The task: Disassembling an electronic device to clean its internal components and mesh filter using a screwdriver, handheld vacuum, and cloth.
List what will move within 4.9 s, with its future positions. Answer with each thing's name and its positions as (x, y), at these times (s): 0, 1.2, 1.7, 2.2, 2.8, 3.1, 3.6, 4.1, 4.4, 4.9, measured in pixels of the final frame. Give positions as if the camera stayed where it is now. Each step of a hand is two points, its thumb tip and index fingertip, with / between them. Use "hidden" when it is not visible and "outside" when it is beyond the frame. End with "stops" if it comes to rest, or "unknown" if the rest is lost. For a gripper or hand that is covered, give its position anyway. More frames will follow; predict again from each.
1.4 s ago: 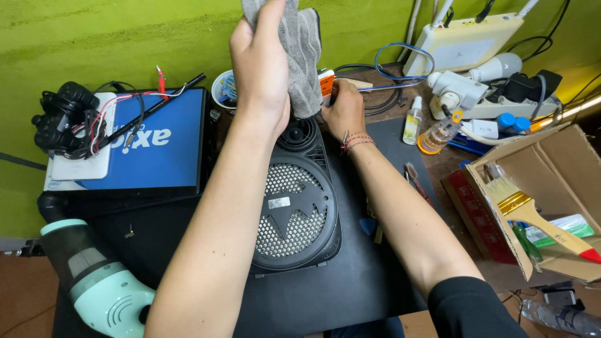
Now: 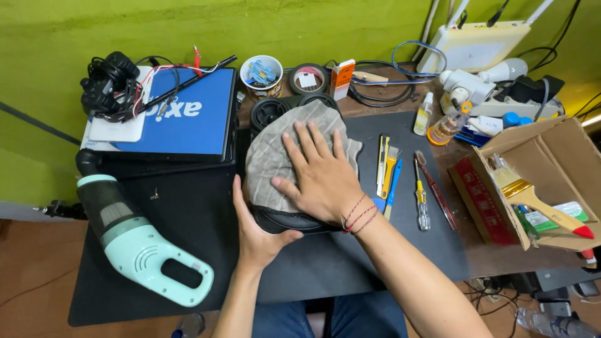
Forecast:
grey cleaning cloth: (286, 150) (285, 188) (291, 185) (288, 132) (314, 154) (305, 154) (344, 165) (353, 189) (348, 172) (371, 169)
black portable speaker: (296, 164) (295, 167) (296, 159) (295, 174) (292, 164) (287, 160) (297, 165) (291, 160) (294, 144) (298, 151)
left hand: (304, 234)/(235, 172) (298, 237)/(247, 179) (298, 238)/(255, 183) (298, 235)/(248, 176) (299, 232)/(249, 177) (300, 233)/(249, 177) (300, 234)/(249, 177) (282, 220)/(251, 170) (286, 213)/(245, 159) (286, 182)/(232, 111)
right hand: (273, 179)/(284, 137) (289, 209)/(286, 174) (264, 227)/(248, 197) (259, 125)/(270, 101) (320, 160)/(321, 131) (289, 204)/(283, 170) (359, 167)/(347, 159) (353, 175)/(341, 157) (360, 160)/(350, 140) (372, 164)/(371, 184)

